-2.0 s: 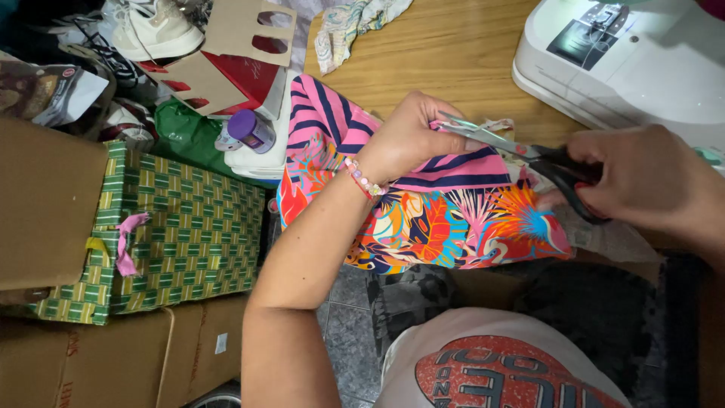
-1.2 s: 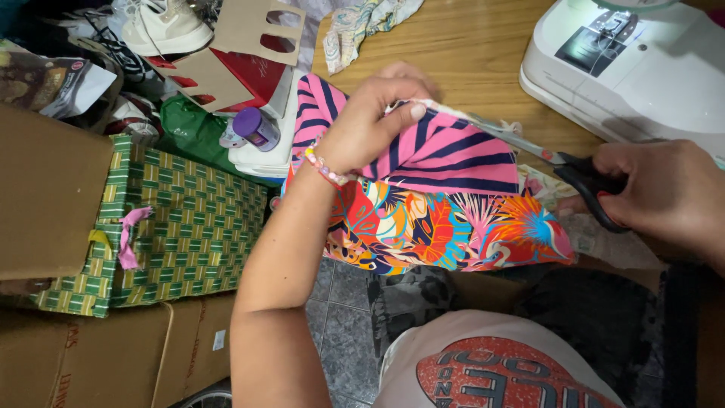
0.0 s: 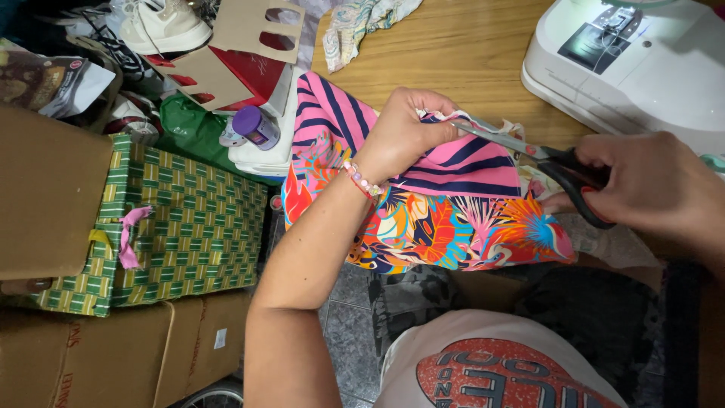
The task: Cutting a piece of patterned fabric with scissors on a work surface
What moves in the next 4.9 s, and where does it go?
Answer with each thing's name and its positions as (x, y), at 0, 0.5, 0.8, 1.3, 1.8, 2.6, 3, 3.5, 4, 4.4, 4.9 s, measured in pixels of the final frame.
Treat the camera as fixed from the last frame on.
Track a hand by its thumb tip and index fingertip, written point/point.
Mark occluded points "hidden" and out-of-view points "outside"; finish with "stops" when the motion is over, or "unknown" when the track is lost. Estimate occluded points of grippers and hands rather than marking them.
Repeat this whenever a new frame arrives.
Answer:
black and red handled scissors: (537, 153) (529, 151) (529, 149) (524, 146) (522, 146) (539, 144) (542, 145) (538, 152) (529, 146) (522, 146) (533, 148)
left hand: (471, 128)/(466, 130) (476, 135)/(470, 135) (474, 132)/(468, 135) (468, 132)/(470, 128) (472, 136)/(472, 135) (419, 100)/(398, 91) (446, 115)/(452, 118) (467, 121)/(465, 124) (467, 127)/(467, 125) (467, 135)/(469, 134) (457, 122)/(459, 120)
right hand: (546, 205)/(591, 194) (535, 202)/(592, 191) (543, 194)/(585, 187) (529, 201)/(575, 188) (532, 201)/(576, 182) (553, 192)/(601, 184) (547, 192)/(606, 185) (545, 206)/(586, 194) (535, 199)/(582, 188) (530, 202)/(582, 185) (540, 196)/(585, 188)

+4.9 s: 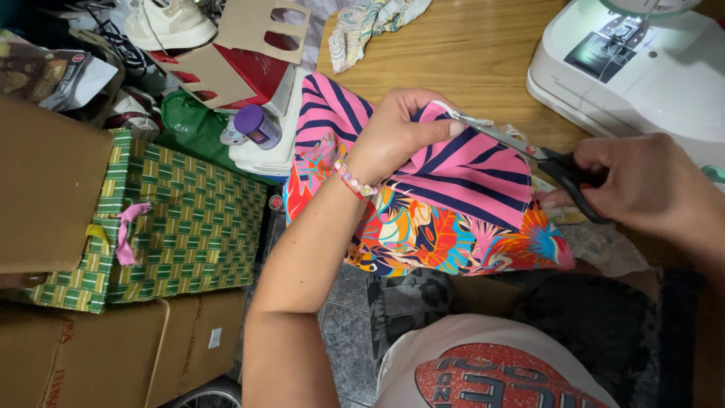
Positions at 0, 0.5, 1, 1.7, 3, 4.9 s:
black and red handled scissors: (537, 154) (529, 153) (522, 152) (529, 154) (515, 152) (587, 145)
colorful tropical and striped fabric: (419, 195) (420, 196) (420, 197) (419, 194) (420, 198) (411, 174)
left hand: (464, 126)/(465, 125) (472, 131)/(479, 122) (478, 141)/(482, 132) (456, 132)/(468, 121) (471, 135)/(480, 127) (397, 47)/(406, 47)
right hand: (543, 202)/(588, 195) (531, 203)/(565, 189) (525, 201)/(565, 189) (530, 200)/(567, 193) (517, 202)/(544, 180) (567, 197)/(588, 159)

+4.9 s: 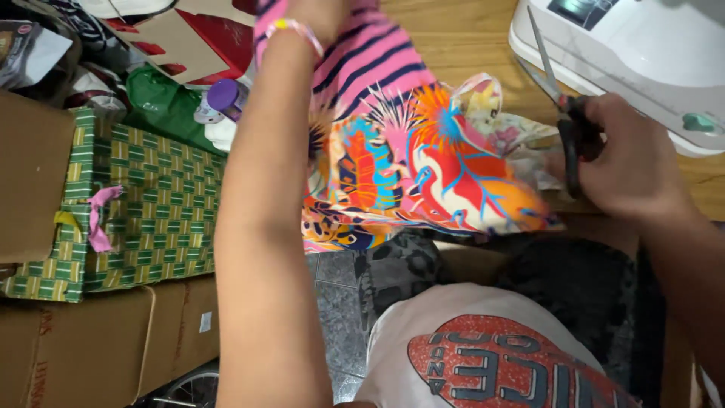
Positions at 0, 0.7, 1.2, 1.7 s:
black and red handled scissors: (564, 108) (608, 175) (637, 220) (464, 227)
colorful tropical and striped fabric: (391, 147) (391, 166) (400, 133) hidden
left hand: (370, 9)/(380, 10) (436, 120)/(435, 118) (402, 24)/(401, 24) unknown

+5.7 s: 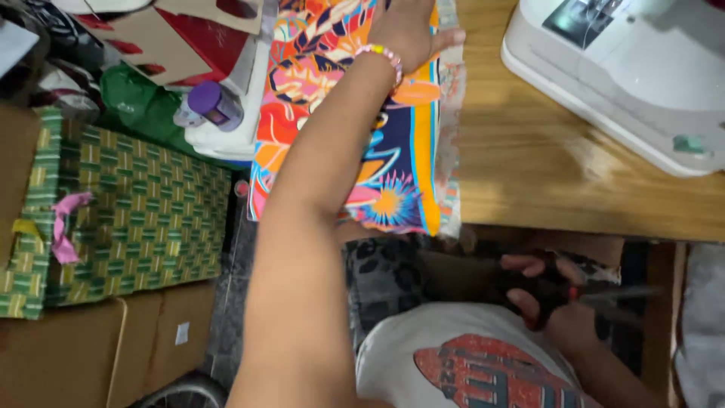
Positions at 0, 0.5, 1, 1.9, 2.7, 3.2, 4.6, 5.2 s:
black and red handled scissors: (569, 295) (583, 289) (582, 294) (574, 294) (532, 298) (540, 308) (535, 314) (535, 297)
colorful tropical and striped fabric: (357, 113) (366, 99) (374, 86) (361, 116) (373, 128) (377, 138) (396, 153) (397, 164)
right hand: (508, 288)/(528, 276) (532, 333)/(520, 286) (533, 325)/(529, 292) (549, 356)/(532, 293) (525, 351)/(510, 324) (537, 358)/(518, 329) (525, 365)/(513, 337) (516, 345)/(514, 327)

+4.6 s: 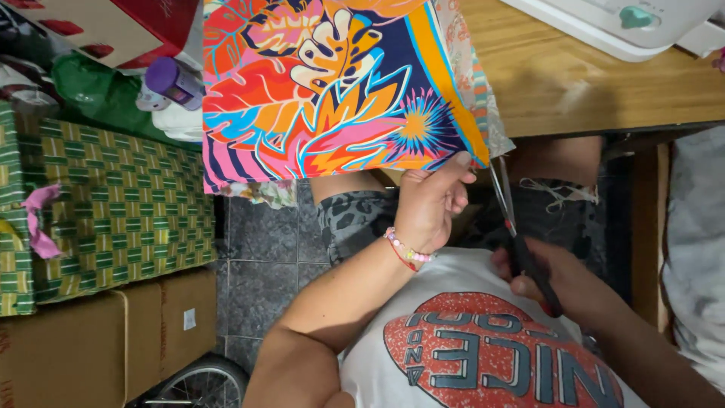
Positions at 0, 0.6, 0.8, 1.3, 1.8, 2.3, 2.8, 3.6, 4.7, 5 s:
black and red handled scissors: (514, 233) (511, 215) (509, 216) (509, 211) (511, 216) (508, 210) (511, 209) (509, 201) (514, 202) (509, 196)
colorful tropical and striped fabric: (331, 74) (333, 84) (331, 84) (331, 84) (330, 82) (328, 87) stops
left hand: (466, 156)/(464, 170) (484, 164)/(483, 181) (486, 163)/(484, 180) (487, 165)/(482, 181) (481, 153)/(471, 178) (486, 158)/(472, 183) (485, 162)/(473, 184) (485, 168)/(471, 192) (487, 181)/(474, 205) (486, 181)/(472, 207)
right hand: (510, 284)/(498, 261) (497, 265)/(496, 251) (493, 271)/(496, 246) (490, 259)/(497, 245) (495, 264)/(503, 259) (494, 259)/(502, 251) (498, 257)/(515, 263) (497, 249)/(513, 258) (510, 257)/(508, 254) (501, 245)/(503, 247)

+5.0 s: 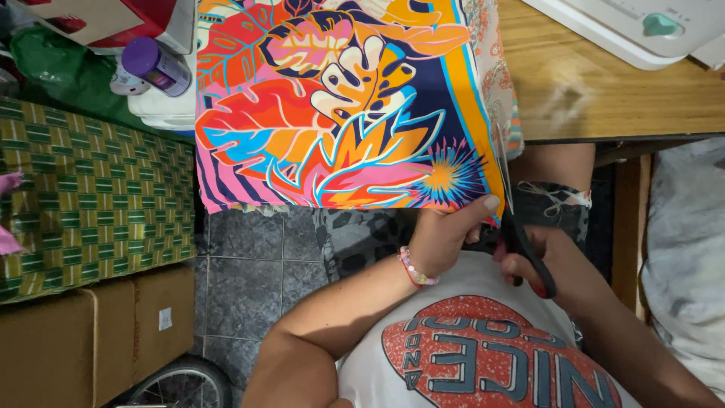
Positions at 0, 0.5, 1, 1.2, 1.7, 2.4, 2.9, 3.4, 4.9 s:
black and red handled scissors: (509, 211) (507, 209) (505, 204) (505, 203) (507, 195) (506, 188) (506, 181) (507, 177) (487, 178)
colorful tropical and striped fabric: (338, 96) (338, 96) (339, 96) (339, 95) (340, 95) (341, 97) (342, 96) (342, 96) (352, 50)
left hand: (493, 199)/(476, 224) (493, 200)/(475, 224) (497, 202)/(478, 227) (499, 202)/(477, 229) (499, 203)/(475, 231) (501, 206)/(476, 231) (500, 207)/(477, 231) (499, 208)/(498, 242) outside
right hand: (499, 260)/(499, 261) (495, 260)/(493, 257) (484, 250)/(498, 265) (487, 251)/(502, 267) (491, 243)/(501, 257) (488, 232)/(498, 251) (488, 227)/(502, 245) (498, 222)/(498, 240) (473, 224)/(485, 245)

